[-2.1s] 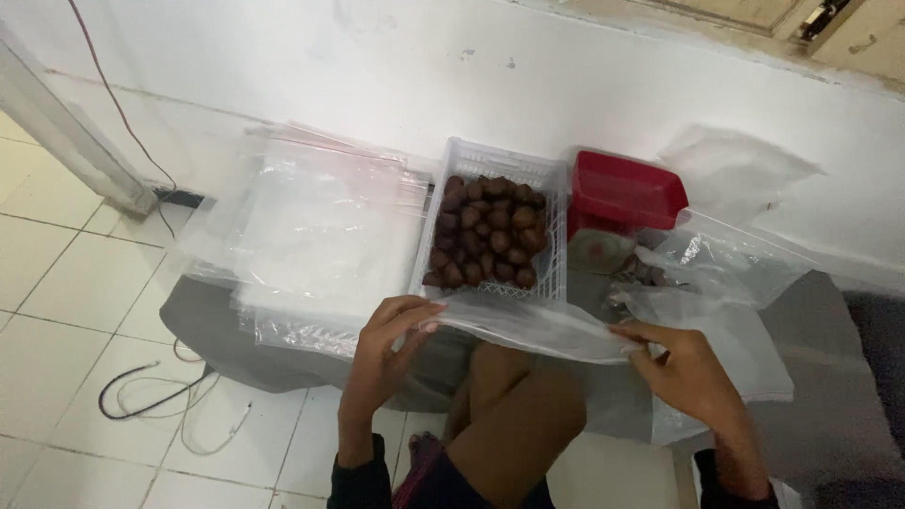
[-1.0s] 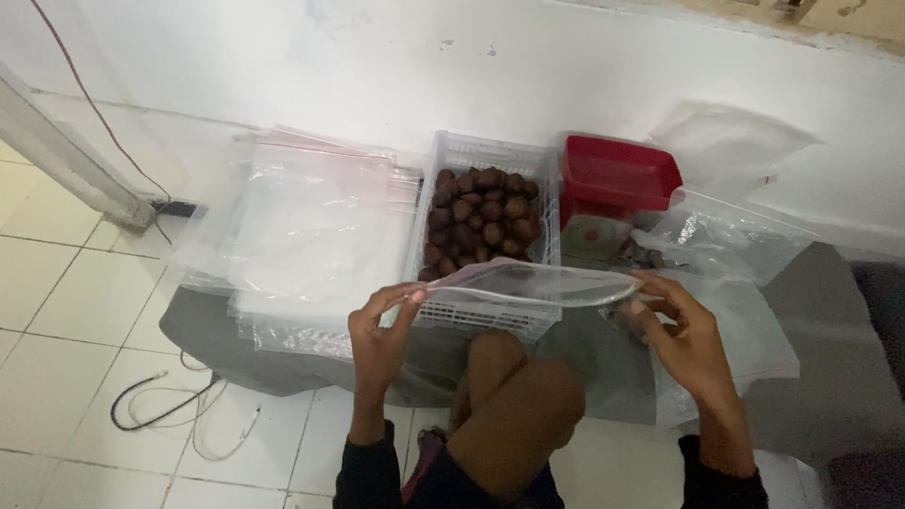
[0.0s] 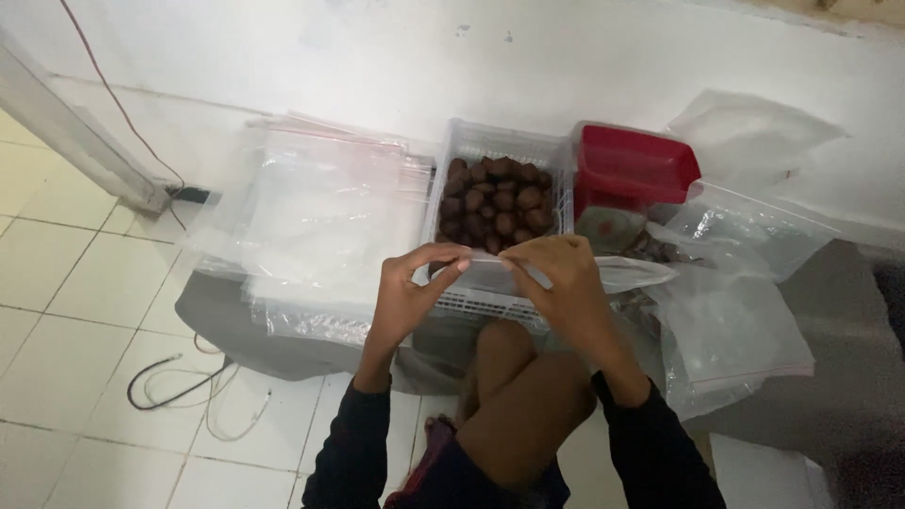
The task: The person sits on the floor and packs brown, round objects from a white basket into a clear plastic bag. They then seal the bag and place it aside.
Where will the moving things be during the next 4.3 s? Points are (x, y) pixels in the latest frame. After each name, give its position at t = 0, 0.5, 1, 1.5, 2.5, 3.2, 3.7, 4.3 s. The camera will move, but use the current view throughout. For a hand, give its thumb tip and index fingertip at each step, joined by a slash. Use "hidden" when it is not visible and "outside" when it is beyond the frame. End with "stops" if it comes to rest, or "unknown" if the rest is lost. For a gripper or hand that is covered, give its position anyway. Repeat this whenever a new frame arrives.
clear plastic zip bag: (554, 276) (572, 272) (580, 271) (572, 280) (575, 289) (580, 287) (571, 290) (553, 299)
left hand: (467, 264)/(470, 250) (468, 263)/(470, 255) (473, 257)/(476, 250) (463, 279)/(464, 274) (466, 283)/(464, 278) (466, 279)/(470, 273) (470, 288)/(456, 297) (460, 277)/(459, 274)
right hand: (507, 265)/(499, 251) (495, 268)/(495, 257) (497, 262)/(493, 254) (484, 285)/(484, 280) (473, 282)/(476, 284) (483, 278)/(485, 279) (476, 281)/(482, 287) (474, 278)/(481, 274)

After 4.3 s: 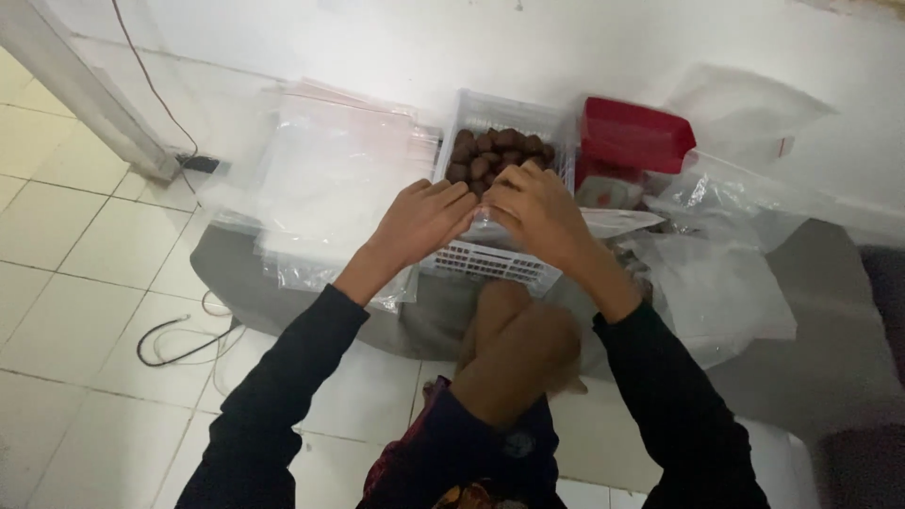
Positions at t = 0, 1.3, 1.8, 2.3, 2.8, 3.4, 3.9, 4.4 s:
clear plastic zip bag: (557, 230) (567, 224) (577, 219) (567, 231) (553, 235) (553, 237) (577, 212) (571, 211)
left hand: (472, 209)/(471, 207) (455, 173)/(429, 177) (464, 181)/(454, 175) (470, 179)/(469, 184) (493, 187)/(489, 189) (492, 208)/(478, 207) (483, 183)/(485, 176) (484, 193)/(486, 190)
right hand: (485, 211)/(492, 208) (475, 183)/(481, 183) (493, 185)/(496, 183) (497, 196)/(498, 191) (511, 197)/(517, 195) (503, 204)/(515, 203) (494, 185)/(498, 183) (498, 197)/(503, 196)

